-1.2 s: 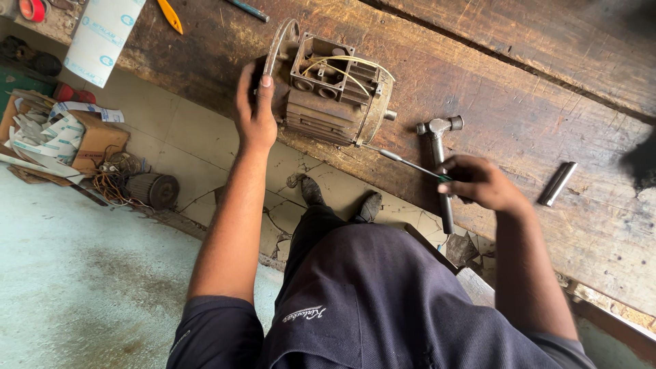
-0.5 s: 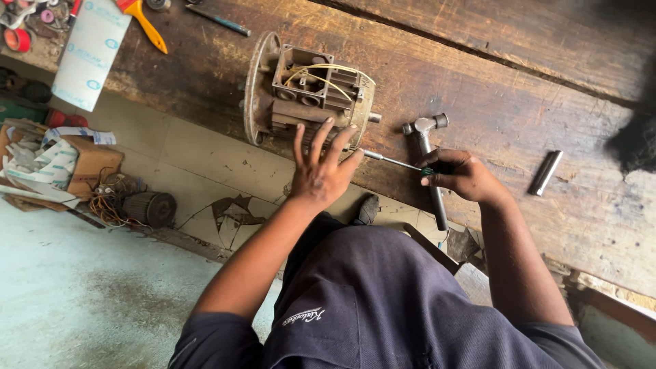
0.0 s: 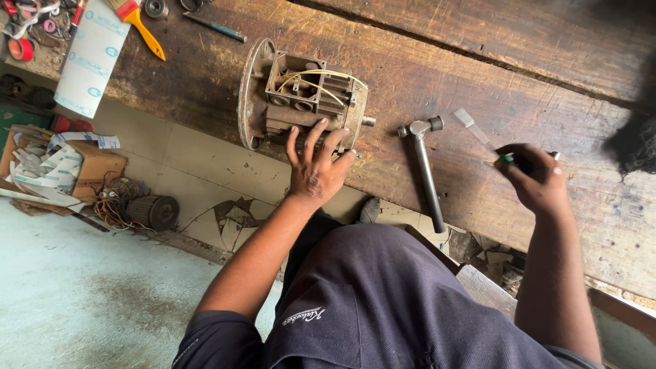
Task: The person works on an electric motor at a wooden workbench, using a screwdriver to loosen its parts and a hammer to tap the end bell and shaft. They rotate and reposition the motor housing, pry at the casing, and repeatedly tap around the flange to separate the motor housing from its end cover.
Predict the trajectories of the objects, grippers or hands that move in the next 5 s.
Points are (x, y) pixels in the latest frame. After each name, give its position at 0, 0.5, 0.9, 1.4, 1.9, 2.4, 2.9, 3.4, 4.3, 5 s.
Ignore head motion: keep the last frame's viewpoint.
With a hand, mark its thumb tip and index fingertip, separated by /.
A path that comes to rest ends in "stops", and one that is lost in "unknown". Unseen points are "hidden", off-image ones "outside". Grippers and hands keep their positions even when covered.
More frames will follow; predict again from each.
green-handled socket screwdriver: (494, 148) (492, 113) stops
ball-peen hammer: (424, 167) (424, 167) (424, 167) (424, 167) (424, 167) (424, 167) (424, 167) (424, 167) (424, 167) (397, 193)
left hand: (348, 157)/(347, 159) (341, 154)/(338, 159) (343, 166)/(346, 151) (262, 92)/(262, 44) (265, 95)/(266, 50) (269, 95)/(272, 49) (267, 97)/(269, 51) (269, 97)/(274, 53) (245, 117)/(267, 68) (240, 86)/(259, 58)
right hand: (493, 167)/(496, 153) (371, 172)/(372, 162) (350, 186)/(351, 160) (343, 198)/(356, 156) (367, 172)/(369, 162) (376, 160)/(374, 163) (376, 165)/(374, 164) (377, 164)/(373, 164) (400, 168)/(408, 170) (409, 197)/(393, 198)

